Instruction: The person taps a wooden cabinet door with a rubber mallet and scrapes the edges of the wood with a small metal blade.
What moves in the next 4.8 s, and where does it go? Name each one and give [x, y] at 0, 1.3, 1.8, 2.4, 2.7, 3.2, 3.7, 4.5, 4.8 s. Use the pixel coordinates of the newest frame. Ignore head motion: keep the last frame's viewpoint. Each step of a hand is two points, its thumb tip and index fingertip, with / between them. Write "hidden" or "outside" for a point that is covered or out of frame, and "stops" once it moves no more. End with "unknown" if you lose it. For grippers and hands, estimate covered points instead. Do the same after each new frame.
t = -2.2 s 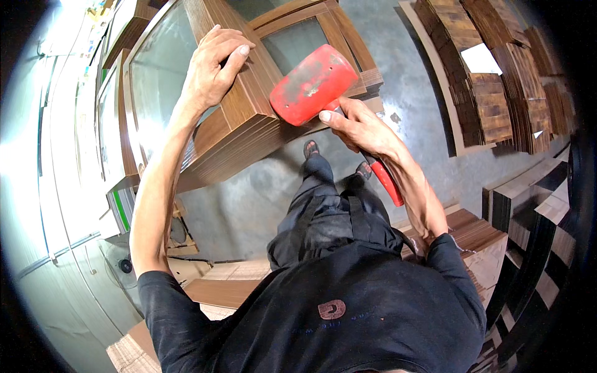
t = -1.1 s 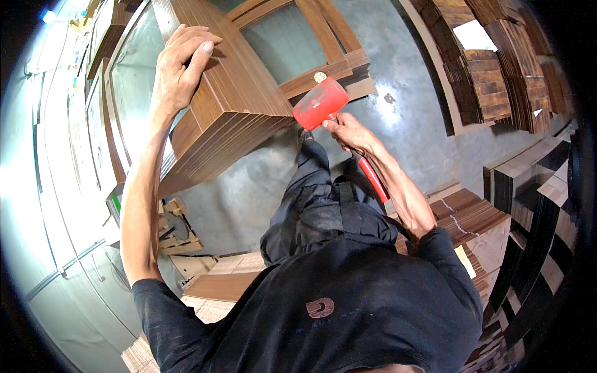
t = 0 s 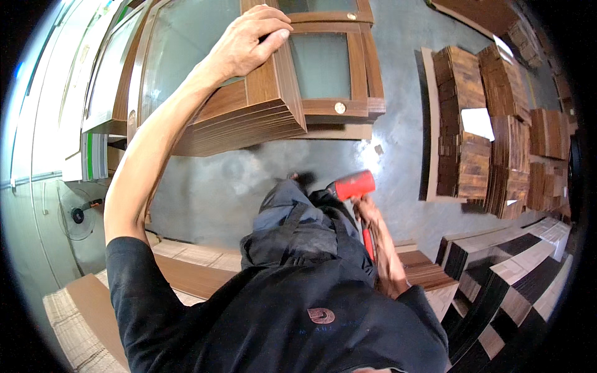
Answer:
red rubber mallet: [354, 187] [397, 140] [364, 78] [338, 100] [336, 103] [370, 116] [372, 123] [360, 168] [373, 198]
left hand: [283, 33]/[286, 27] [133, 140]/[142, 128] [134, 140]/[139, 130] [132, 141]/[137, 132] [132, 143]/[138, 133] [130, 144]/[135, 136] [130, 155]/[138, 144] [368, 173]/[370, 167] [375, 184]/[377, 181]
right hand: [352, 194]/[353, 201] [391, 165]/[394, 170] [361, 106]/[360, 111] [333, 127]/[336, 134] [331, 132]/[335, 139] [368, 138]/[373, 147] [382, 147]/[381, 149] [390, 169]/[377, 162] [406, 187]/[390, 185]

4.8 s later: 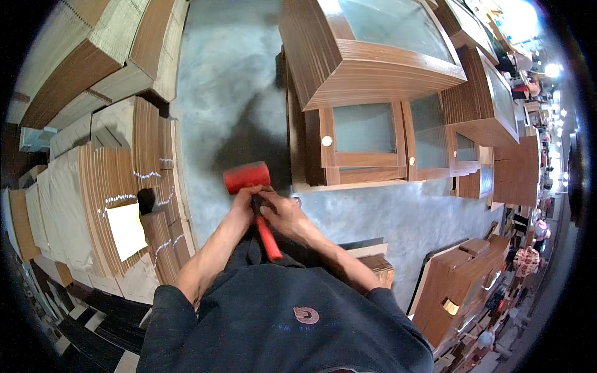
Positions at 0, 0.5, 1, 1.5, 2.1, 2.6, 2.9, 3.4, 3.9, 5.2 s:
red rubber mallet: [247, 179] [211, 197] [244, 255] [249, 240] [254, 127] [282, 89] [280, 86] [280, 81] [279, 79] [282, 71]
left hand: [259, 183]/[262, 184] [220, 193]/[221, 196] [251, 252]/[253, 253] [259, 244]/[263, 247] [268, 138]/[274, 146] [294, 109]/[296, 119] [293, 106]/[294, 116] [295, 103]/[293, 106] [293, 100]/[292, 105] [298, 94]/[298, 106]
right hand: [264, 207]/[263, 191] [383, 115]/[386, 101] [395, 59]/[394, 28] [372, 66]/[361, 25] [373, 67]/[362, 24] unknown

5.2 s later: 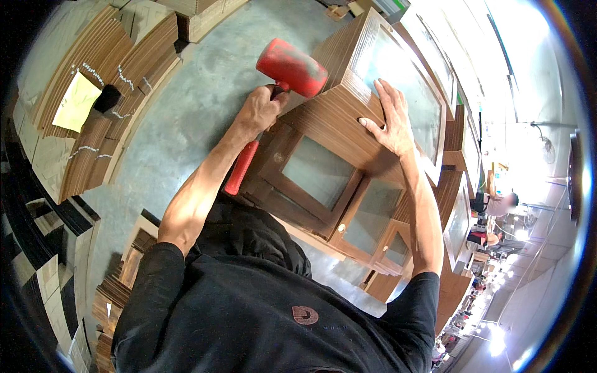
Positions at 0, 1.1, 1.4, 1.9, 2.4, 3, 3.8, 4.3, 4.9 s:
red rubber mallet: [291, 70] [277, 73] [278, 82] [278, 87] [266, 85] [260, 94] [249, 129] [225, 137] [255, 147]
left hand: [288, 96]/[281, 107] [278, 97]/[271, 107] [277, 105]/[271, 115] [278, 105]/[270, 115] [269, 104]/[264, 115] [264, 111]/[259, 121] [245, 144]/[240, 151] [200, 148]/[204, 138] [237, 140]/[246, 136]

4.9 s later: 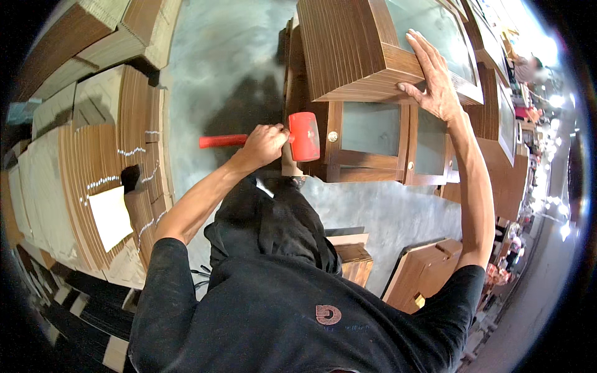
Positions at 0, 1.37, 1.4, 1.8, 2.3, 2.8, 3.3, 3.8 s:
red rubber mallet: [302, 137] [255, 162] [246, 164] [190, 190] [196, 189] [290, 129] [363, 119] [358, 135]
left hand: [282, 140]/[287, 132] [241, 169]/[239, 167] [236, 171]/[234, 169] [185, 196]/[185, 193] [193, 200]/[191, 197] [258, 146]/[267, 133] [323, 125]/[332, 108] [320, 142]/[329, 126]
right hand: [403, 81]/[410, 36] [399, 85]/[411, 36] [398, 85]/[410, 36] [387, 83]/[409, 42] [389, 85]/[408, 46] [404, 91]/[404, 41] [405, 86]/[401, 43] [405, 85]/[400, 42]

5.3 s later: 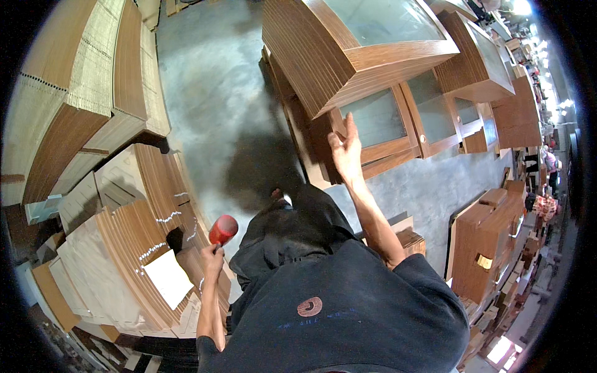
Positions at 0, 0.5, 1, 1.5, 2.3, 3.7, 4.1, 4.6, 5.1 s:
red rubber mallet: [223, 231] [228, 188] [261, 128] [301, 181] [338, 140] [335, 144] [333, 142] [331, 143] [330, 148]
left hand: [221, 250]/[221, 251] [220, 207]/[219, 201] [233, 141]/[248, 131] [235, 180]/[251, 171] [191, 139]/[196, 134] [191, 131]/[198, 127] [193, 132]/[200, 129] [191, 131]/[197, 127] [190, 132]/[195, 127]
right hand: [335, 135]/[350, 114] [295, 152]/[300, 133] [244, 147]/[239, 148] [293, 181]/[289, 179] [323, 142]/[316, 150] [321, 144]/[314, 151] [318, 143]/[311, 148] stops

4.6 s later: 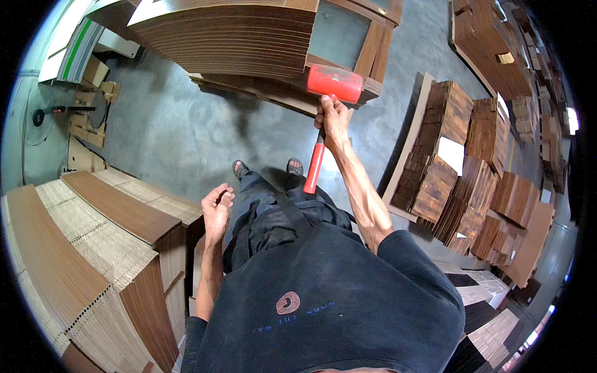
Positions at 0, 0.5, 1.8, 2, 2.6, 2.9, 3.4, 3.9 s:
red rubber mallet: [334, 86] [337, 90] [339, 84] [349, 69] [354, 58] [354, 55] [360, 61] [344, 97]
right hand: [324, 96]/[324, 105] [327, 98]/[327, 106] [331, 95]/[329, 105] [338, 84]/[333, 89] [340, 75]/[334, 80] [340, 73]/[334, 78] [349, 76]/[345, 83] [342, 113]/[344, 125]

